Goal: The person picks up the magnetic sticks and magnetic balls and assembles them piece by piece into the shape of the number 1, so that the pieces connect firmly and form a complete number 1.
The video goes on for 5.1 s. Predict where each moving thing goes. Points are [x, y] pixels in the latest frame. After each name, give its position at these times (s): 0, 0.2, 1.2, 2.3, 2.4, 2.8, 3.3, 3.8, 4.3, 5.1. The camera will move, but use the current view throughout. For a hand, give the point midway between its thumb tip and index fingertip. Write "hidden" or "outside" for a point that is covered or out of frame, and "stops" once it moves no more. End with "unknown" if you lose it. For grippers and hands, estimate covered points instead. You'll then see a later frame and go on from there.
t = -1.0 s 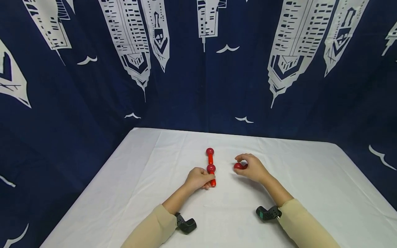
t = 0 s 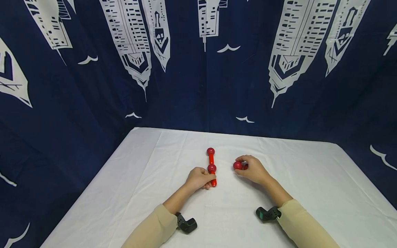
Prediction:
red magnetic ball: [238, 166] [237, 165] [230, 171] [221, 183] [219, 185] [214, 190] [214, 189] [216, 186] stops
right hand: [240, 166] [240, 166] [232, 170] [223, 184] [222, 186] [216, 191] [216, 190] [218, 188] [220, 186] [231, 171]

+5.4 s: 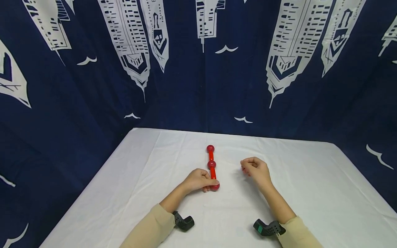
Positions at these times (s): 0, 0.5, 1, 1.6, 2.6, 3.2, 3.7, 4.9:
red magnetic stick: [253, 169] [254, 169] [255, 168] [256, 169] [253, 161] [242, 167] [235, 179] [219, 191]
right hand: [246, 161] [259, 162] [259, 166] [261, 168] [257, 161] [246, 165] [238, 178] [222, 191]

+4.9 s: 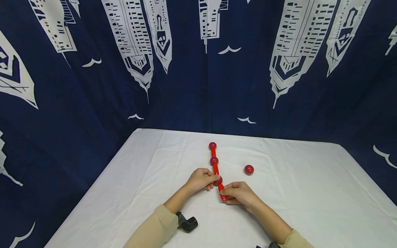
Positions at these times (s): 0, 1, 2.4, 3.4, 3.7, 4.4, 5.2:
left hand: [221, 179] [221, 179] [224, 191] stops

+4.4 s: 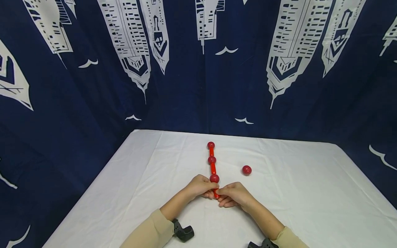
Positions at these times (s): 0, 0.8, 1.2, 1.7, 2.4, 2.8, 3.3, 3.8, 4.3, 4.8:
red magnetic ball: [247, 170] [247, 170] [247, 170] [247, 170] [246, 170] [247, 170] [247, 170] [245, 170] [236, 178] [226, 193]
right hand: [220, 194] [222, 194] [227, 183] [244, 167] [250, 168] [250, 169] [250, 170] [249, 168] [238, 179] [230, 195]

